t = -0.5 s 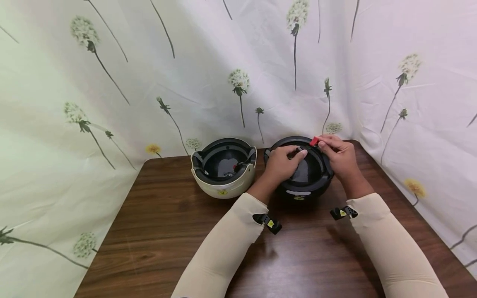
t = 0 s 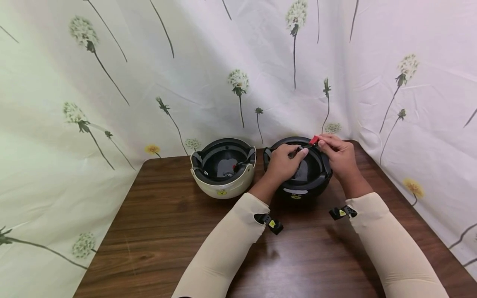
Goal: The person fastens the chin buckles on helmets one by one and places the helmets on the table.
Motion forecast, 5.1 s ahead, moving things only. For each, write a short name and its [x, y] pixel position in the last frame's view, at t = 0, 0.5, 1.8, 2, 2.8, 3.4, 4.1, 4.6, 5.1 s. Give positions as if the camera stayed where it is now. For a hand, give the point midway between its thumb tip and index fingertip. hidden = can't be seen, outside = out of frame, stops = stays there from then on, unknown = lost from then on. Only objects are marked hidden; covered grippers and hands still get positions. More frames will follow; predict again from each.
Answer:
left hand: [295, 149] [297, 149] [300, 153] [299, 154] [294, 151] [292, 152] [291, 153] [284, 158] [270, 161]
right hand: [307, 138] [307, 138] [306, 143] [305, 143] [308, 141] [310, 142] [310, 145] [307, 152] [296, 158]

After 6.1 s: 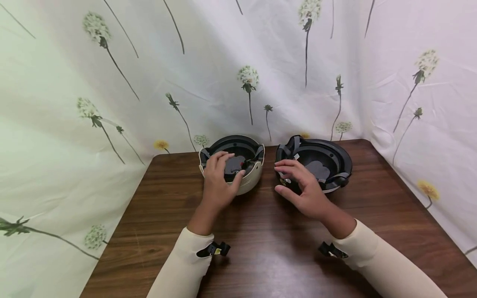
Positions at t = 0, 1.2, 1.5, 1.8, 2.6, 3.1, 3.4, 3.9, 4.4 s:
cream helmet: [232, 166] [232, 166] [230, 165] [233, 164] [248, 163] stops
left hand: [230, 163] [199, 163] [198, 165] [198, 168] [207, 182] [218, 182] [219, 182] [223, 184] [229, 189]
right hand: [266, 178] [243, 164] [242, 163] [239, 158] [221, 159] [218, 162] [223, 161] [227, 159] [228, 159]

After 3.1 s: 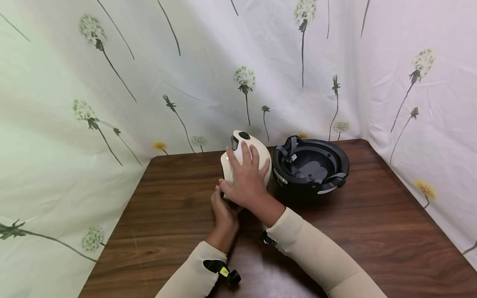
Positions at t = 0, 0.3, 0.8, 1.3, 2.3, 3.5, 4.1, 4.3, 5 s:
cream helmet: [246, 165] [247, 164] [246, 163] [246, 164] [240, 164] [229, 167] [226, 166] [225, 163] [222, 165]
left hand: [215, 183] [216, 183] [220, 185] [226, 190] [224, 191] [218, 188] [211, 183] [206, 178] [201, 178]
right hand: [215, 163] [220, 162] [224, 160] [224, 160] [228, 162] [236, 160] [236, 160] [235, 160] [228, 163]

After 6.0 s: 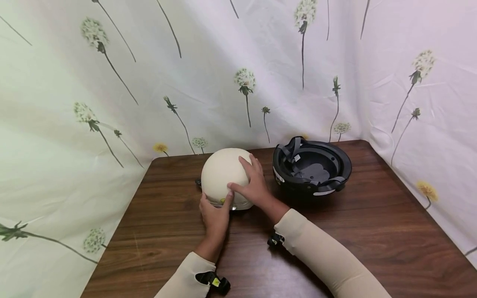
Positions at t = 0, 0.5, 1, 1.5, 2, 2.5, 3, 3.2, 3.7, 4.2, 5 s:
left hand: [208, 191] [208, 191] [220, 187] [241, 185] [256, 176] [267, 172] [274, 173] stops
right hand: [225, 170] [227, 170] [234, 169] [245, 172] [281, 165] [314, 168] [327, 170] [330, 170] [336, 169] [334, 169] [328, 168]

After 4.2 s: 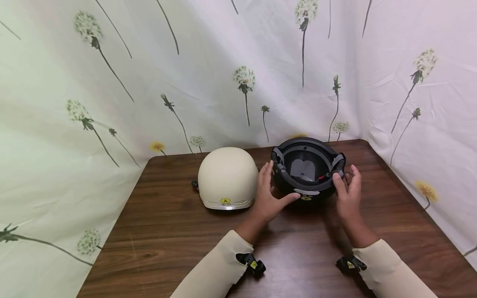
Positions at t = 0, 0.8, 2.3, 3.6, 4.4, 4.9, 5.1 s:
black helmet: [308, 170] [306, 169] [303, 163] [306, 163] [305, 161] [302, 162] [301, 162]
left hand: [274, 175] [272, 175] [273, 182] [281, 188] [280, 180] [276, 172] [278, 171]
right hand: [334, 169] [328, 168] [314, 174] [324, 172] [318, 172] [311, 174] [309, 175]

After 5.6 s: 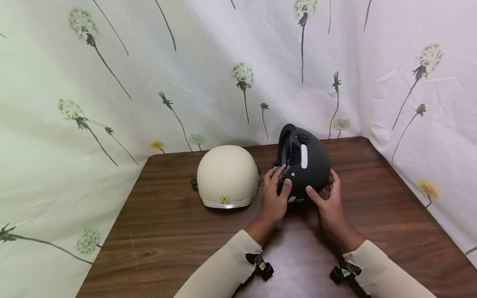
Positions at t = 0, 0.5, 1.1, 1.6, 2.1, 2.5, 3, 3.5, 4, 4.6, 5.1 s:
left hand: [278, 170] [276, 169] [274, 168] [268, 167] [265, 168] [266, 167] [273, 168] [278, 169] [282, 171] [287, 178] [283, 180]
right hand: [308, 176] [310, 177] [310, 178] [316, 175] [317, 175] [318, 174] [317, 175] stops

